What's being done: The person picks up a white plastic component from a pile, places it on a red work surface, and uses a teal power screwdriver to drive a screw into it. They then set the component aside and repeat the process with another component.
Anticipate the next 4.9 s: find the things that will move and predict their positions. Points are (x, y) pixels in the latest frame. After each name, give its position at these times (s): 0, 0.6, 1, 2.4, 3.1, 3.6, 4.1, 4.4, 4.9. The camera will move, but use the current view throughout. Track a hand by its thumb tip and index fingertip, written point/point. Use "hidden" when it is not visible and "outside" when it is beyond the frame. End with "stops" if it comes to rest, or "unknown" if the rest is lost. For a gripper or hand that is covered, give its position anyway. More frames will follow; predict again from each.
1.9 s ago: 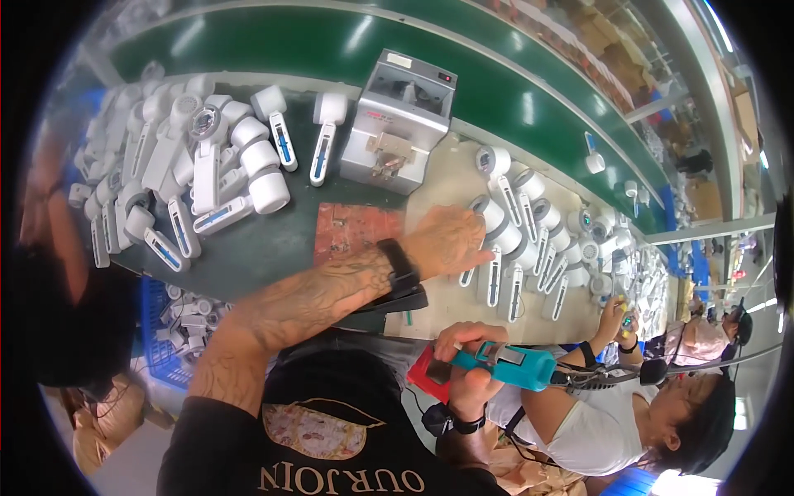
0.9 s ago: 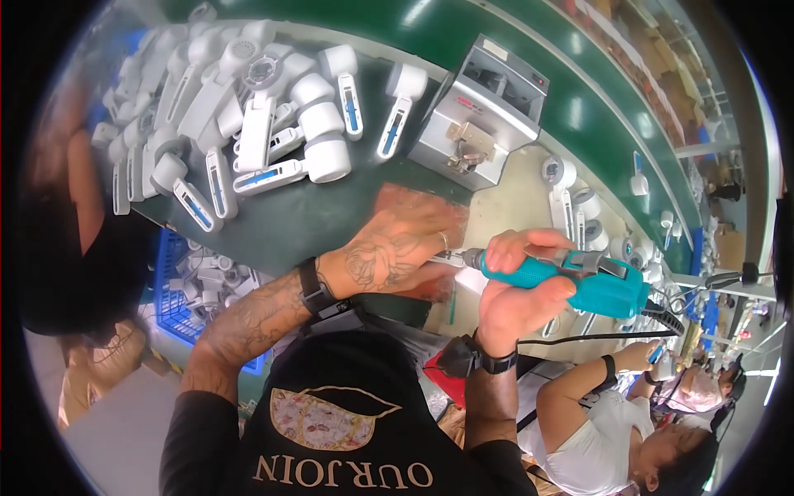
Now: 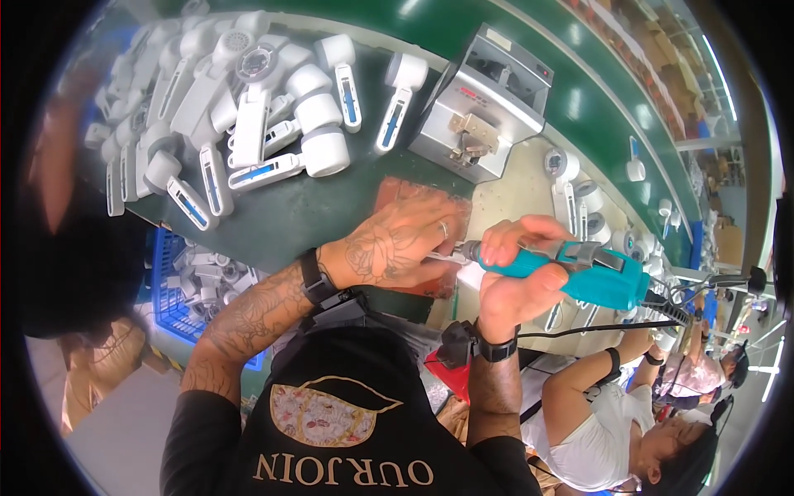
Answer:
teal power screwdriver: (571, 272) (604, 192) (564, 121) (585, 168) (577, 250) (562, 247) (590, 324) (552, 344) (551, 373)
white handheld fan: (454, 262) (467, 236) (451, 238) (465, 239) (460, 235) (458, 237) (450, 293) (119, 136) hidden
left hand: (442, 270)/(440, 246) (449, 244)/(456, 211) (450, 253)/(464, 221) (449, 251)/(459, 216) (444, 236)/(463, 213) (443, 239)/(461, 217) (418, 280)/(429, 256) (125, 158)/(126, 145) (283, 127)/(284, 94)
right hand: (564, 285)/(528, 212) (608, 180)/(558, 142) (534, 96)/(510, 99) (559, 140)/(532, 129) (556, 238)/(529, 201) (538, 239)/(516, 228) (611, 325)/(579, 285) (606, 372)/(571, 316) (532, 395)/(513, 336)

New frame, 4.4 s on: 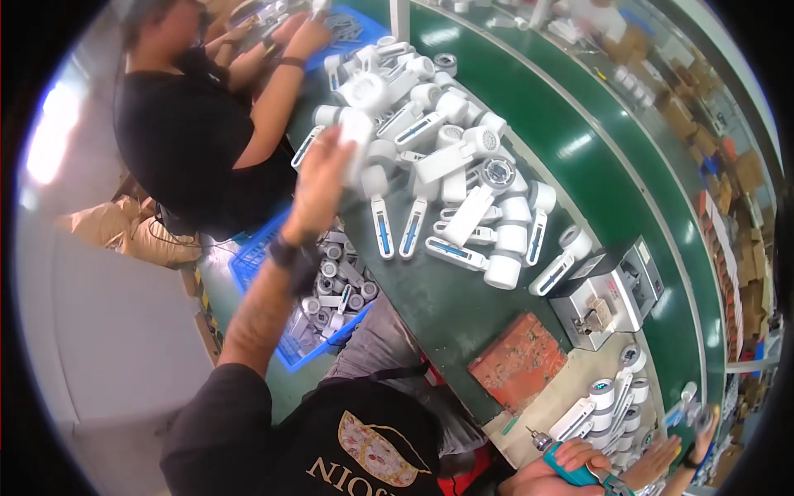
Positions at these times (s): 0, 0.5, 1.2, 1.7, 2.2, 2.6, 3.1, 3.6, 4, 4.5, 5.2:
teal power screwdriver: (577, 467) (568, 485) (575, 486) (661, 370) (646, 331) (630, 398) (621, 393) (654, 340) (646, 357) (616, 415) (602, 413)
white handheld fan: (583, 410) (583, 410) (590, 397) (550, 383) (542, 374) (547, 381) (547, 382) (539, 374) (548, 381) stops
left hand: (355, 144)/(354, 132) (505, 240)/(516, 218) (575, 400)/(572, 383) (538, 381)/(554, 366) (531, 385)/(555, 367) (531, 384)/(556, 365) (531, 384)/(554, 365) (533, 383)/(552, 366) stops
right hand: outside/(598, 453) (553, 493)/(554, 454) (563, 488)/(567, 452) (668, 358)/(651, 333) (637, 318)/(624, 311) (623, 387)/(612, 365) (613, 381)/(599, 372) (651, 323)/(638, 311) (638, 336)/(622, 327) (613, 409)/(601, 385) (588, 406)/(584, 390)

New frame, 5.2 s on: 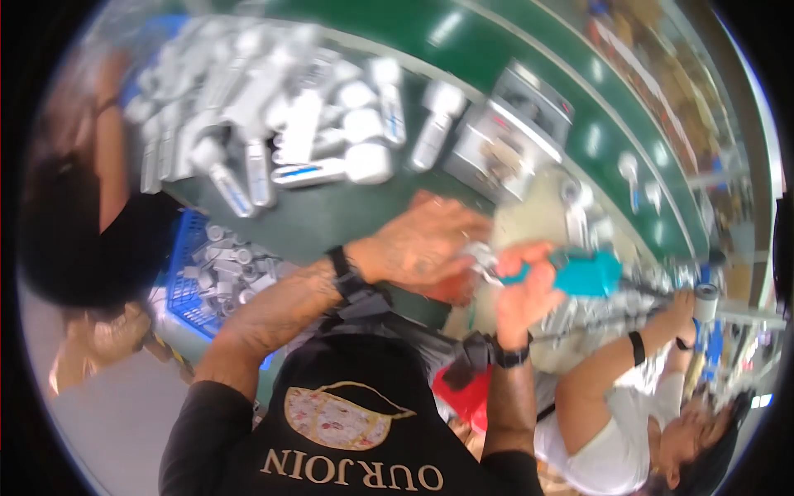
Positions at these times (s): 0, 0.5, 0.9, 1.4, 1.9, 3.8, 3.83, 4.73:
teal power screwdriver: (564, 273) (560, 358) (560, 349) (553, 379) (574, 356) (575, 223) (579, 223) (579, 265)
white handheld fan: (479, 259) (304, 132) (169, 52) hidden hidden hidden hidden hidden
white handheld fan: hidden (531, 260) (549, 245) (564, 232) (534, 263) (481, 251) stops
left hand: (468, 263)/(481, 239) (293, 172)/(281, 142) (185, 53)/(178, 42) (560, 253)/(546, 229) (507, 265)/(507, 244) (470, 263)/(482, 237) (470, 263)/(482, 238) (465, 258)/(486, 235)
right hand: (542, 271)/(530, 254) (611, 397)/(584, 336) (543, 360)/(524, 310) (531, 392)/(521, 345) (571, 374)/(540, 323) (564, 213)/(540, 206) (568, 208)/(542, 201) (567, 262)/(540, 231)

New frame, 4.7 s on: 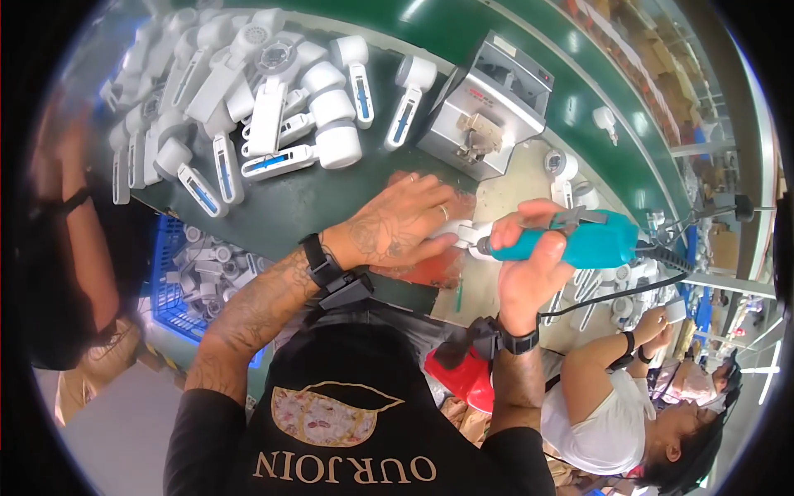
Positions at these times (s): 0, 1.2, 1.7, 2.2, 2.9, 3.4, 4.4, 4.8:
teal power screwdriver: (571, 242) (551, 319) (568, 324) (570, 359) (573, 334) (572, 292) (564, 127) (578, 221)
white handheld fan: (463, 234) (185, 89) hidden hidden hidden hidden hidden hidden
white handheld fan: (562, 176) (562, 176) (562, 176) (557, 180) (588, 183) (472, 249) (465, 241) (475, 240)
left hand: (447, 237)/(467, 212) (216, 140)/(203, 109) (119, 110)/(115, 90) (564, 222)/(567, 199) (568, 200)/(574, 175) (450, 258)/(466, 230) (462, 256)/(469, 224) (461, 249)/(468, 218)
right hand: (559, 241)/(525, 206) (619, 352)/(585, 301) (563, 333)/(536, 284) (561, 380)/(543, 323) (575, 359)/(560, 302) (580, 302)/(549, 254) (550, 105)/(517, 108) (580, 216)/(545, 186)

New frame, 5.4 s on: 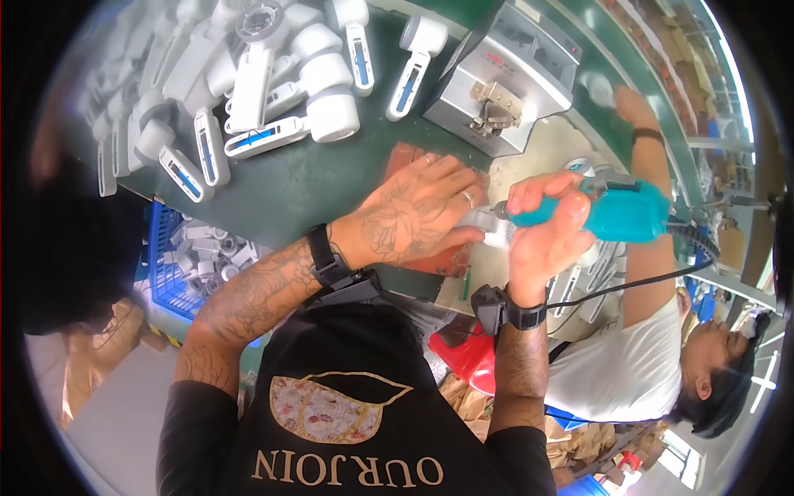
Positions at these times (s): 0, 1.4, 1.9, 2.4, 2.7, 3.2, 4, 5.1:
teal power screwdriver: (595, 211) (594, 252) (582, 259) (564, 321) (568, 327) (568, 316) (571, 385) (597, 103)
white handheld fan: (484, 223) (480, 224) (483, 227) (137, 64) (75, 119) (89, 101) hidden hidden
white handheld fan: hidden (575, 214) (575, 214) (575, 214) (575, 214) (575, 214) (580, 201) (463, 219)
left hand: (472, 232)/(476, 199) (460, 227)/(479, 199) (460, 230)/(484, 201) (147, 101)/(141, 84) (90, 101)/(81, 108) (103, 108)/(95, 110) (574, 214)/(560, 186) (467, 235)/(482, 196)
right hand: (587, 201)/(552, 185) (585, 251)/(556, 208) (543, 243)/(544, 219) (622, 354)/(585, 305) (580, 338)/(548, 296) (533, 306)/(538, 291) (546, 407)/(536, 340) (573, 76)/(547, 74)

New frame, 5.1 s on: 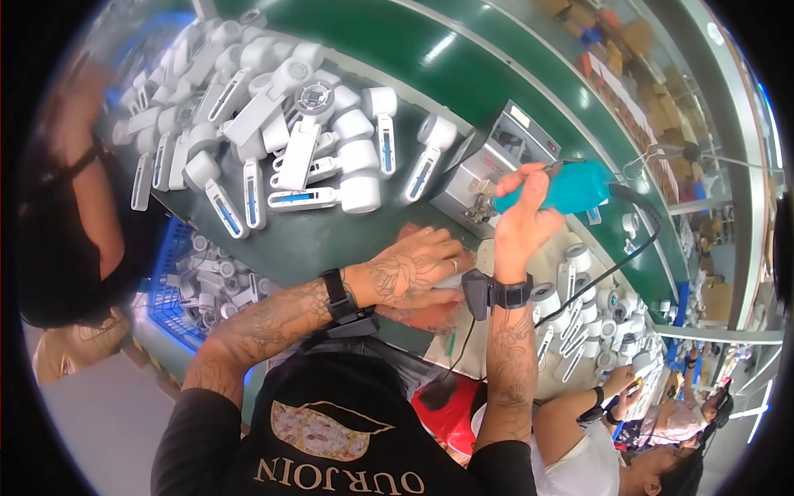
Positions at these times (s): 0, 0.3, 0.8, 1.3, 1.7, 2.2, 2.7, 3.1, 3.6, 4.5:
teal power screwdriver: (558, 190) (552, 209) (555, 267) (554, 252) (558, 196) (559, 293) (549, 296) (576, 339) (547, 361) (539, 407)
white handheld fan: (452, 281) (461, 277) (465, 282) (466, 281) (451, 278) (466, 282) (467, 283) (464, 321) (183, 47) hidden
left hand: (454, 296)/(468, 265) (452, 292)/(465, 261) (456, 294)/(467, 264) (454, 294)/(464, 263) (454, 294)/(466, 264) (453, 286)/(468, 263) (457, 290)/(470, 264) (441, 313)/(457, 298) (195, 55)/(186, 46) (533, 248)/(530, 241)
right hand: (540, 170)/(523, 168) (535, 196)/(515, 193) (540, 256)/(521, 245) (541, 240)/(520, 238) (540, 176)/(522, 173) (552, 287)/(531, 261) (541, 293)/(522, 282) (595, 351)/(564, 311) (559, 369)/(532, 335) (519, 418)/(511, 374)

